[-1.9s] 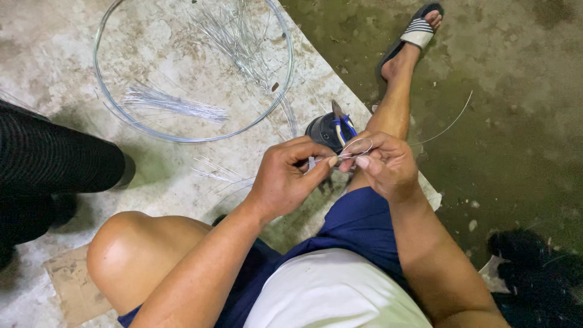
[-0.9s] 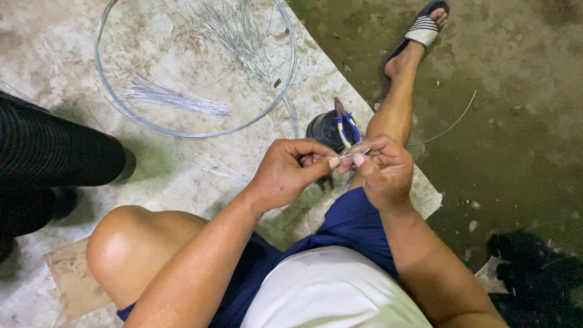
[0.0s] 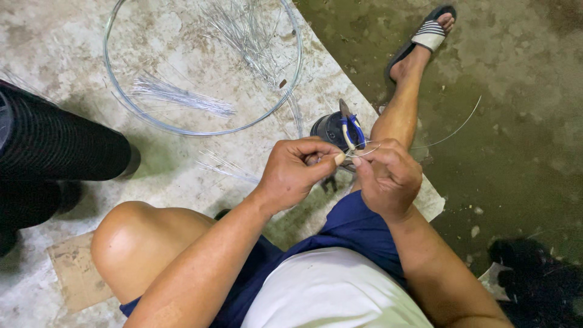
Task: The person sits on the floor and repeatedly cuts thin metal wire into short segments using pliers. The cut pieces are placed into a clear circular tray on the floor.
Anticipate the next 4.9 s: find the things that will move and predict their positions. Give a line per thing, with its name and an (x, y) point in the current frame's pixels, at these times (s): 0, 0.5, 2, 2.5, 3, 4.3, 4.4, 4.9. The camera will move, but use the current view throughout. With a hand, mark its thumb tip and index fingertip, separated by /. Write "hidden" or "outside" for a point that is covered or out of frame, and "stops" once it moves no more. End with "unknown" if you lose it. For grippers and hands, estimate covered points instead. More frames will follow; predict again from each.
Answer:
thin twisted metal wire strands: (352, 154) (350, 149) (349, 163) (347, 154) (346, 159) (347, 155) (342, 157) (355, 172)
left hand: (338, 160)/(340, 159) (339, 158)/(341, 152) (337, 171)/(341, 167) (337, 159)/(341, 149) (338, 168)/(343, 160) (338, 160)/(338, 152) (338, 164)/(338, 156) (347, 177)/(352, 172)
right hand: (357, 155)/(365, 154) (358, 153)/(361, 152) (351, 165)/(346, 163) (355, 164)/(355, 160) (358, 166)/(360, 162) (349, 169)/(353, 163) (348, 167)/(352, 161) (356, 165)/(351, 167)

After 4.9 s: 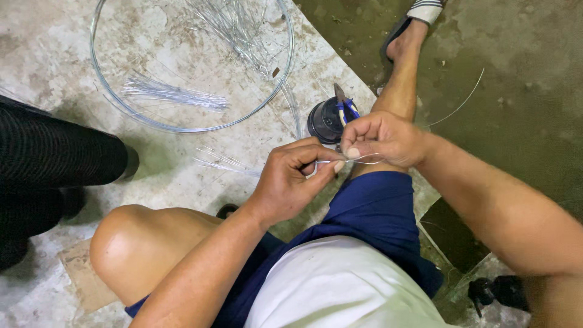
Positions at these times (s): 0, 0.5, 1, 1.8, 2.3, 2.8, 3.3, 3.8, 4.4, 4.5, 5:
thin twisted metal wire strands: (348, 160) (339, 151) (335, 145) (336, 166) (345, 174) (340, 163) (348, 177) (364, 194) (359, 195) (359, 194) (334, 136)
left hand: (338, 167)/(343, 160) (326, 161)/(331, 148) (326, 152)/(326, 145) (331, 172)/(330, 166) (332, 183)/(336, 174) (331, 169)/(331, 163) (340, 185)/(339, 177) (353, 205)/(356, 197) (352, 207)/(347, 200) (350, 202)/(348, 194) (328, 158)/(324, 141)
right hand: (349, 153)/(346, 155) (349, 160)/(349, 167) (341, 156)/(343, 151) (348, 164)/(346, 166) (349, 165)/(347, 174) (346, 169)/(352, 161) (356, 180)/(358, 174) (372, 205)/(373, 204) (366, 203)/(368, 201) (364, 199)/(367, 191) (342, 154)/(341, 153)

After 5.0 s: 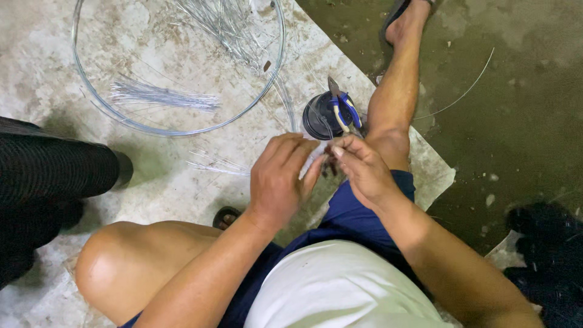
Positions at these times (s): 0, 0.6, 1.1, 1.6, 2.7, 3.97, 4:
blue and cream handled pliers: (341, 101) (339, 102) (342, 109) (327, 149) (319, 157) stops
thin twisted metal wire strands: (328, 132) (308, 107) (310, 83) (301, 75) (314, 82) (321, 89) (321, 89)
left hand: (320, 159)/(314, 142) (306, 145)/(306, 144) (288, 138)/(286, 131) (277, 137)/(273, 131) (282, 144)/(283, 137) (287, 139)/(296, 147) (286, 138)/(296, 147)
right hand: (338, 151)/(336, 150) (333, 113)/(341, 104) (341, 123)/(355, 111) (328, 165)/(323, 163) (323, 170)/(330, 167) (321, 173)/(318, 167) (321, 175)/(317, 168)

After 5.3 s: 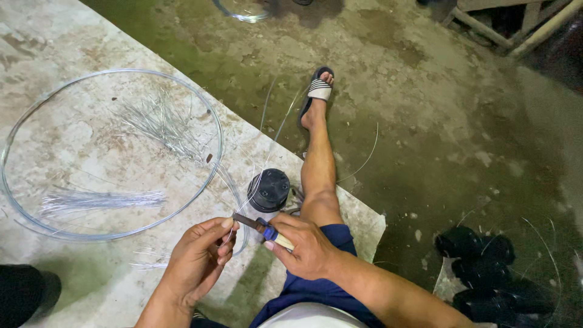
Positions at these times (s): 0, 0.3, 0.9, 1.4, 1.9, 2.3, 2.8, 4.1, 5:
left hand: (226, 222)/(236, 229) (230, 218)/(231, 217) (233, 217)/(225, 206) (221, 226)/(217, 207) (220, 228)/(218, 202) (222, 229)/(219, 204) (223, 231)/(221, 206) (225, 220)/(224, 217) (229, 215)/(239, 219)
right hand: (269, 245)/(270, 234) (268, 242)/(270, 233) (268, 240)/(272, 236) (264, 247)/(256, 241) (267, 246)/(260, 242) (264, 246)/(259, 242) (262, 246)/(259, 240) (262, 248)/(257, 241) (267, 251)/(264, 249)

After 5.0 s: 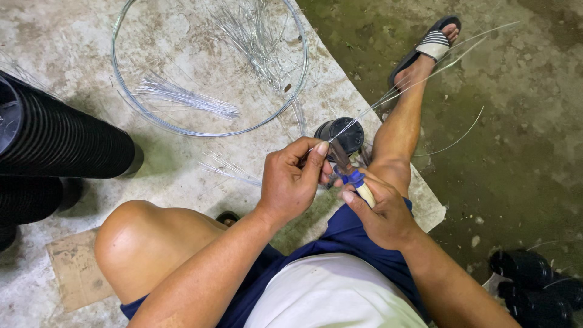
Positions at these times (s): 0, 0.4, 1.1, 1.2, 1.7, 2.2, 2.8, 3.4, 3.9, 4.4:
blue and cream handled pliers: (353, 176) (355, 176) (354, 173) (359, 166) (354, 140) (357, 131) stops
thin twisted metal wire strands: (373, 107) (373, 107) (368, 100) (369, 99) (382, 102) (380, 130) (391, 141) (384, 135) (360, 113) (302, 113)
left hand: (326, 146)/(333, 154) (326, 147)/(332, 156) (324, 143)/(334, 153) (324, 143)/(336, 153) (319, 149)/(330, 148) (322, 152)/(326, 153) (336, 168)/(336, 166) (337, 168)/(335, 167) (329, 180)/(317, 169) (312, 182)/(302, 171)
right hand: (346, 196)/(343, 193) (349, 195)/(344, 190) (347, 188)/(346, 183) (352, 181)/(348, 179) (349, 151)/(358, 146) (339, 150)/(340, 137) (358, 156)/(344, 155) (360, 148)/(347, 148) (338, 144)/(334, 141) (311, 134)/(311, 135)

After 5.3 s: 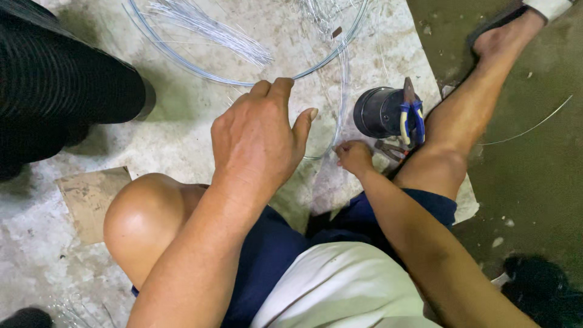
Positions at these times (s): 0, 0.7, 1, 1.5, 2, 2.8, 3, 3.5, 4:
thin twisted metal wire strands: (351, 132) (354, 136) (377, 139) (450, 103) (455, 100) (340, 137) (340, 136) (403, 142) (402, 137)
left hand: (312, 116)/(287, 85) (320, 131)/(299, 103) (344, 150)/(321, 150) (266, 75)/(265, 51) (258, 58)/(277, 35) (305, 64)/(321, 46) (334, 80)/(348, 59) (399, 159)/(409, 146) (397, 153)/(406, 145)
right hand: (336, 147)/(336, 153) (344, 145)/(341, 147) (374, 141)/(374, 130) (409, 150)/(415, 134) (438, 143)/(446, 118) (362, 183)/(353, 169) (346, 188)/(335, 178) (411, 140)/(420, 121) (408, 129)/(426, 112)

